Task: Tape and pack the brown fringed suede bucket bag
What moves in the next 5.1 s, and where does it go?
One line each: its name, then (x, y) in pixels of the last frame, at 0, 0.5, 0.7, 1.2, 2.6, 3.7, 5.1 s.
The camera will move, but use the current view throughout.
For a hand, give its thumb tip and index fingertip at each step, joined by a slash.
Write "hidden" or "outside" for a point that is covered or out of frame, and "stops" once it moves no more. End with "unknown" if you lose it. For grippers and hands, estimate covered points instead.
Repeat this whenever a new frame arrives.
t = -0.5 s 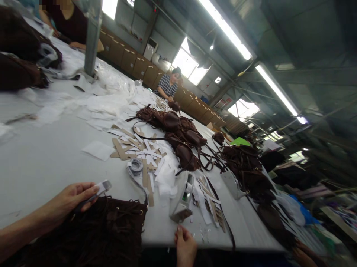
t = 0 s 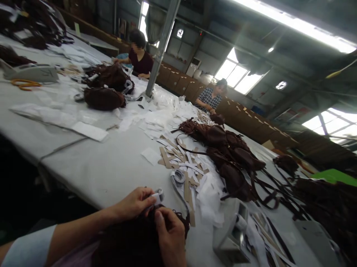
brown fringed suede bucket bag: (139, 241) (139, 235) (139, 235) (144, 230) (155, 235) (139, 238) (138, 246)
piece of clear tape: (157, 208) (156, 200) (155, 198) hidden hidden hidden hidden
left hand: (158, 198)/(155, 205) (156, 195)/(154, 204) (155, 190)/(152, 202) (149, 179)/(147, 191) (153, 189)/(157, 184) (154, 169)/(152, 170) (163, 213)/(157, 219)
right hand: (158, 211)/(154, 216) (156, 200)/(152, 211) (155, 199)/(149, 206) (167, 204)/(167, 200) (144, 200)/(151, 187) (159, 229)/(169, 205) (160, 250)/outside

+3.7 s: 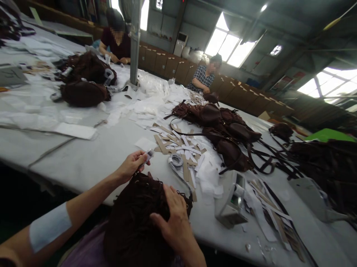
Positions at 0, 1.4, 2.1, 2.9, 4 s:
brown fringed suede bucket bag: (142, 221) (143, 227) (142, 229) (145, 229) (145, 233)
left hand: (147, 156)/(147, 158) (163, 196)/(159, 202) (171, 195)/(166, 209) (169, 203)/(164, 211) (162, 192)/(158, 203)
right hand: (161, 210)/(168, 187) (164, 228)/(167, 242) (161, 232)/(162, 248) (165, 223)/(163, 222) (192, 215)/(190, 216)

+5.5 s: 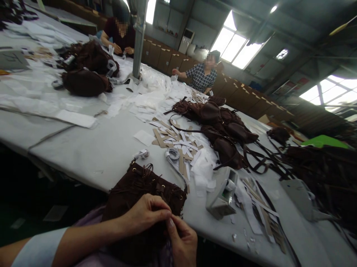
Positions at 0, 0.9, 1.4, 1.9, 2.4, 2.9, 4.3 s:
brown fringed suede bucket bag: (144, 208) (144, 211) (146, 214) (142, 216) (145, 217) (146, 217) (146, 213)
left hand: (172, 213)/(171, 216) (166, 228)/(175, 215) (167, 208)/(174, 210) (155, 199)/(165, 188) (156, 199)/(165, 189) (153, 183)/(160, 184) (159, 179)/(157, 176)
right hand: (168, 219)/(164, 215) (185, 217)/(180, 215) (182, 223)/(189, 209) (181, 223)/(176, 218) (206, 239)/(204, 232) (179, 195)/(176, 194) (182, 225)/(181, 228)

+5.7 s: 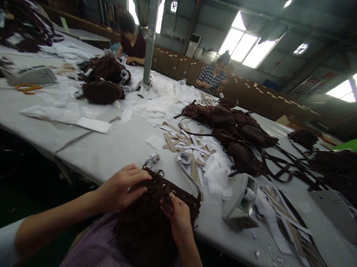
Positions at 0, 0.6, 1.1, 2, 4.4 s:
brown fringed suede bucket bag: (153, 221) (155, 221) (156, 217) (155, 212) (161, 198)
left hand: (143, 192)/(150, 185) (163, 182)/(166, 178) (159, 160)/(158, 166) (136, 158)/(134, 162) (155, 143)/(156, 145)

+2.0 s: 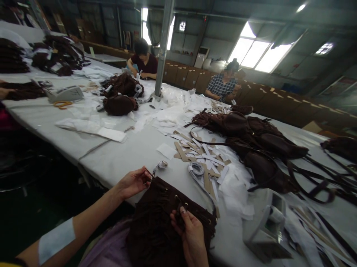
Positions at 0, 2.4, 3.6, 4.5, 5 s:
brown fringed suede bucket bag: (166, 226) (172, 212) (166, 228) (161, 228) (163, 231)
white tissue paper sheet: (166, 151) (170, 148) (158, 212) (167, 229) (170, 230)
left hand: (147, 168)/(146, 171) (166, 152)/(167, 155) (159, 201)/(156, 200) (175, 205)/(179, 203) (178, 210)/(180, 199)
right hand: (181, 206)/(178, 209) (184, 206)/(179, 210) (181, 209)/(179, 213) (176, 209)/(180, 208) (183, 232)/(181, 235)

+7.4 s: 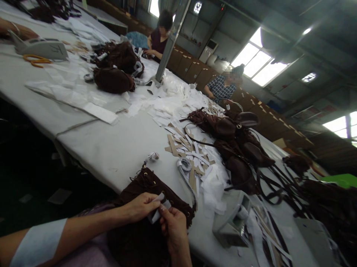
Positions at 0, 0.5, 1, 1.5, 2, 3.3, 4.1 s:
left hand: (165, 201)/(162, 214) (162, 207)/(163, 211) (156, 209)/(161, 207) (156, 216)/(162, 217) (164, 205)/(159, 212) (162, 210)/(154, 220) (164, 209)/(156, 216)

